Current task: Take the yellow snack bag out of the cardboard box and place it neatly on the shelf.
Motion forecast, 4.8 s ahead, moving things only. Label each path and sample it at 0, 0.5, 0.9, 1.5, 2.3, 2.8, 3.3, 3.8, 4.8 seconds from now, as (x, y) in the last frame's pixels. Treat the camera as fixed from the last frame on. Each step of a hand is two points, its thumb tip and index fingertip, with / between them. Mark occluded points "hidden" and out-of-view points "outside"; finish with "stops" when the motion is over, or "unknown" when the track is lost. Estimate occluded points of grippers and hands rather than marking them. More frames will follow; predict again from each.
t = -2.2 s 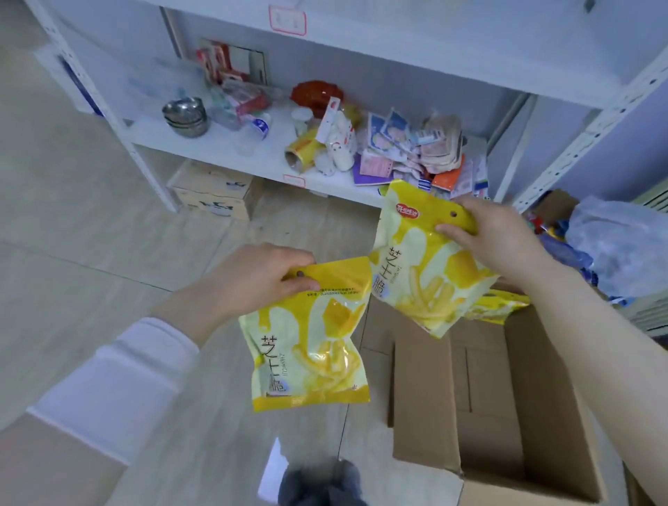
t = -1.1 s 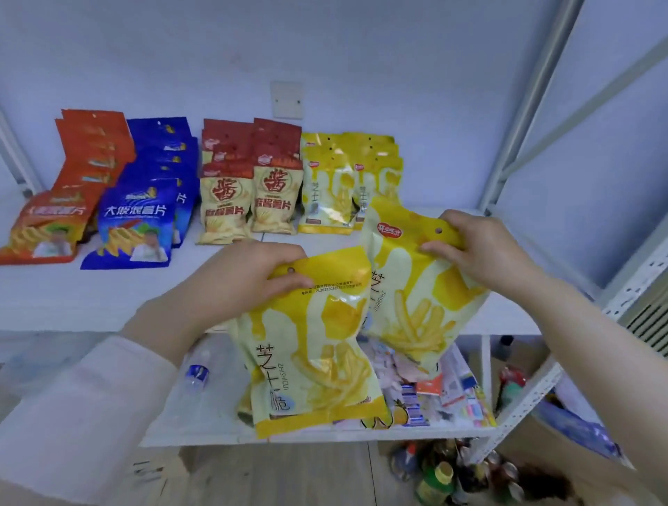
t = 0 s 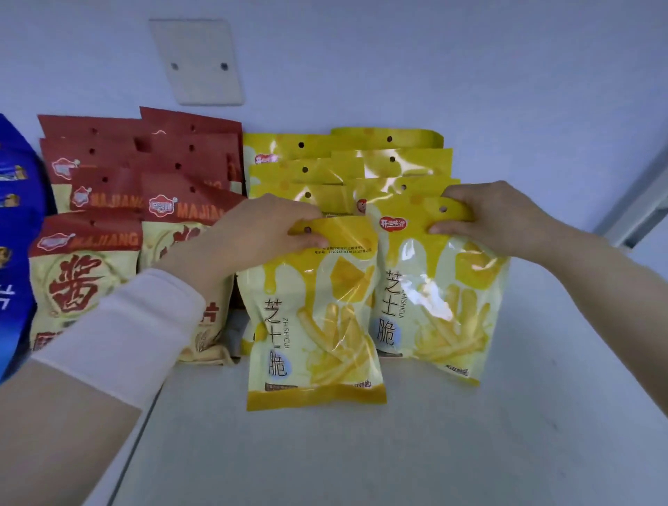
yellow snack bag: (313, 313) (315, 329) (314, 336) (314, 331) hidden hidden hidden hidden hidden
yellow snack bag: (436, 287) (424, 291) (422, 291) (421, 282) stops
left hand: (331, 240)/(315, 237) (332, 241)/(335, 215) (332, 248)/(338, 223) (333, 344)/(360, 291) unknown
right hand: (423, 229)/(446, 224) (409, 229)/(414, 202) (408, 230)/(409, 194) (439, 361)/(471, 304) unknown

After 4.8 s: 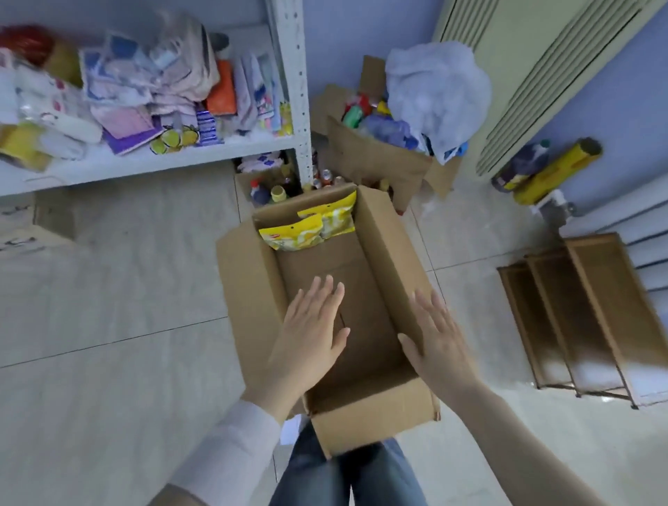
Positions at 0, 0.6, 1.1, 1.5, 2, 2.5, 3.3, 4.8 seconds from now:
yellow snack bag: (293, 235) (293, 235) (304, 235) (308, 247) (311, 275) (238, 341) outside outside
yellow snack bag: (332, 216) (332, 216) (331, 219) (325, 218) (340, 223) (309, 209) outside outside
left hand: (345, 325)/(341, 282) (307, 257)/(299, 238) (300, 228)/(290, 232) (309, 227)/(300, 233) (312, 251)/(300, 260) (241, 289)/(221, 299) outside outside
right hand: (401, 327)/(408, 288) (342, 234)/(343, 213) (320, 206)/(331, 205) (318, 211)/(330, 209) (324, 198)/(337, 199) (264, 152)/(291, 145) outside outside

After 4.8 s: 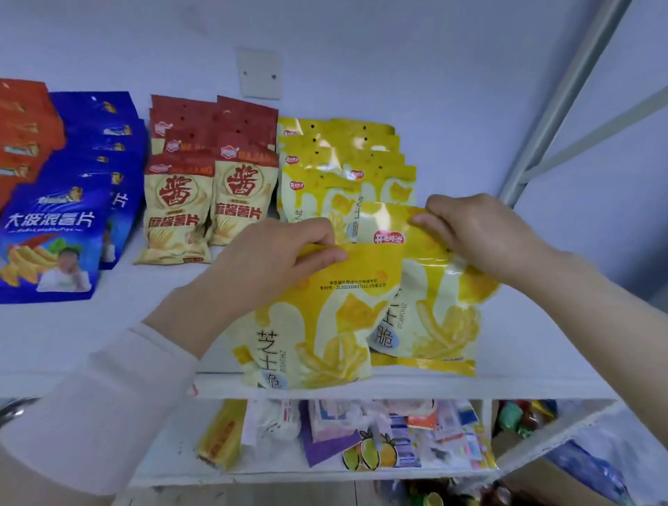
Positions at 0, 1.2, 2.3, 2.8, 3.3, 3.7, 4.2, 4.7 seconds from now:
yellow snack bag: (318, 206) (318, 206) (318, 206) (318, 206) (318, 178) (322, 177) (316, 155) (316, 155)
yellow snack bag: (318, 318) (319, 255) (321, 234) (330, 230) (329, 230) (330, 233) (324, 226) (326, 217)
yellow snack bag: (426, 290) (395, 250) (388, 226) (390, 225) (391, 223) (391, 223) (391, 224) (388, 219)
left hand: (351, 257)/(323, 259) (332, 187)/(327, 184) (333, 251)/(325, 218) (314, 204)/(282, 191) (299, 160)/(283, 168) (297, 153)/(303, 174) (277, 155)/(291, 169) (326, 226)/(303, 194)
right hand: (409, 215)/(436, 224) (380, 181)/(388, 180) (355, 258)/(372, 230) (354, 255)/(371, 231) stops

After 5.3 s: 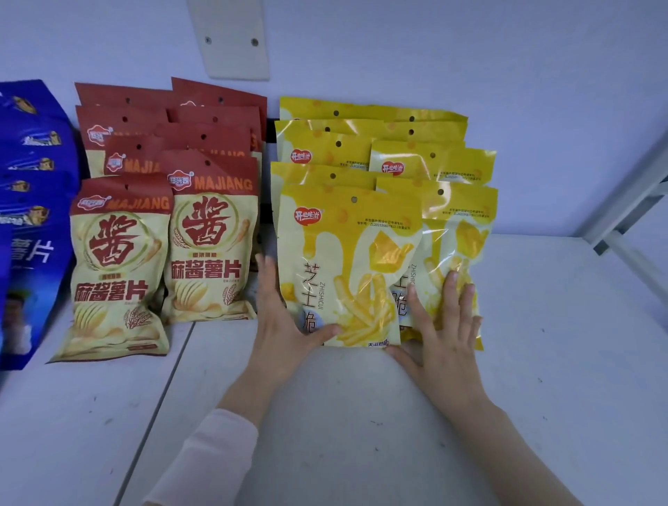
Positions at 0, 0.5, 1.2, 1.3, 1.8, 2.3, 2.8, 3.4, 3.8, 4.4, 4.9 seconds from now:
bunch of red and cream chip bags: (167, 230) (167, 230) (167, 230) (167, 230) (167, 230) (167, 230) (167, 230) (173, 198) (183, 196) (191, 198) (197, 196)
left hand: (347, 322)/(272, 250) (353, 327)/(338, 265) (353, 323)/(333, 267) (354, 326)/(334, 268) (348, 325)/(339, 273) (339, 321)/(307, 270) (88, 267)/(36, 233) (125, 202)/(137, 196) (117, 163)/(155, 170) (130, 186)/(172, 196) (146, 191)/(172, 187)
right hand: (384, 336)/(411, 284) (389, 327)/(414, 275) (378, 318)/(401, 271) (377, 320)/(397, 272) (385, 326)/(406, 277) (383, 322)/(408, 275) (136, 341)/(172, 287) (166, 285)/(194, 242) (169, 289)/(195, 245) (183, 287)/(207, 241) (189, 278)/(212, 237)

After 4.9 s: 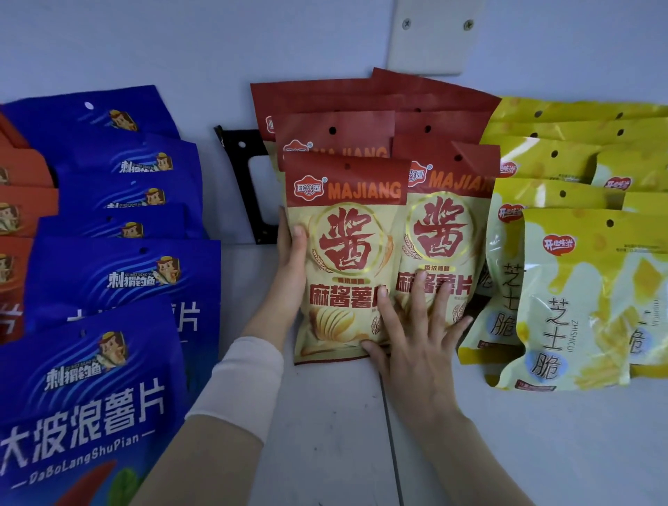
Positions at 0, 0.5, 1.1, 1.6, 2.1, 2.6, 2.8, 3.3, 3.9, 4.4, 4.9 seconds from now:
bunch of blue chip bags: (104, 334) (104, 334) (104, 334) (104, 334) (104, 334) (104, 334) (104, 334) (104, 334) (104, 334) (133, 355) (168, 296)
left hand: (304, 227)/(300, 212) (296, 208)/(311, 215) (302, 235)/(313, 232) (303, 233)/(313, 230) (281, 207)/(299, 211) (287, 220)/(329, 231) (282, 226)/(321, 232) (306, 226)/(307, 224) (181, 296)/(150, 231) (18, 331)/(4, 269) (57, 290)/(39, 233)
right hand: (365, 330)/(385, 277) (372, 324)/(386, 276) (376, 328)/(393, 279) (359, 322)/(396, 268) (361, 312)/(399, 258) (365, 317)/(402, 268) (364, 317)/(403, 266) (361, 314)/(398, 266) (150, 490)/(203, 389) outside/(68, 470) (49, 447)/(111, 379)

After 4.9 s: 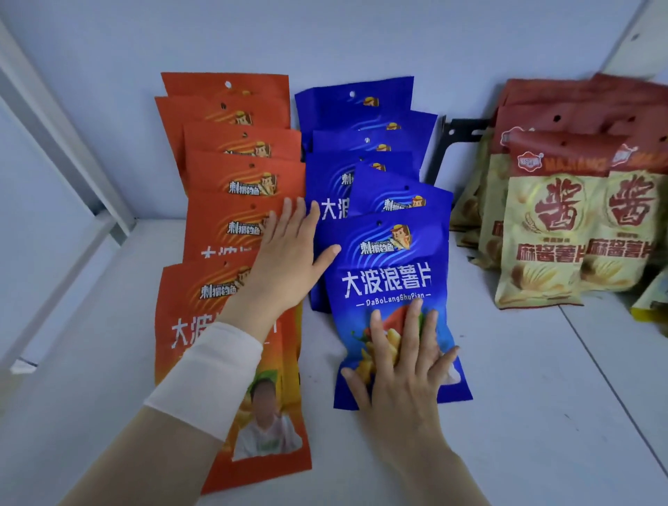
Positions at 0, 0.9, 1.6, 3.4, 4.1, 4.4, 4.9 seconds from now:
bunch of blue chip bags: (384, 256) (390, 236) (402, 242) (401, 240) (408, 238) stops
left hand: (336, 240)/(313, 196) (336, 161)/(331, 180) (361, 171)/(355, 183) (327, 191)/(362, 186) (400, 183)/(353, 136) (394, 179)/(372, 166) (372, 178)/(370, 169)
right hand: (346, 360)/(375, 312) (362, 316)/(395, 262) (385, 300)/(408, 258) (421, 281)/(441, 221) (420, 278)/(440, 221) (421, 272)/(441, 219) (421, 257)/(445, 206)

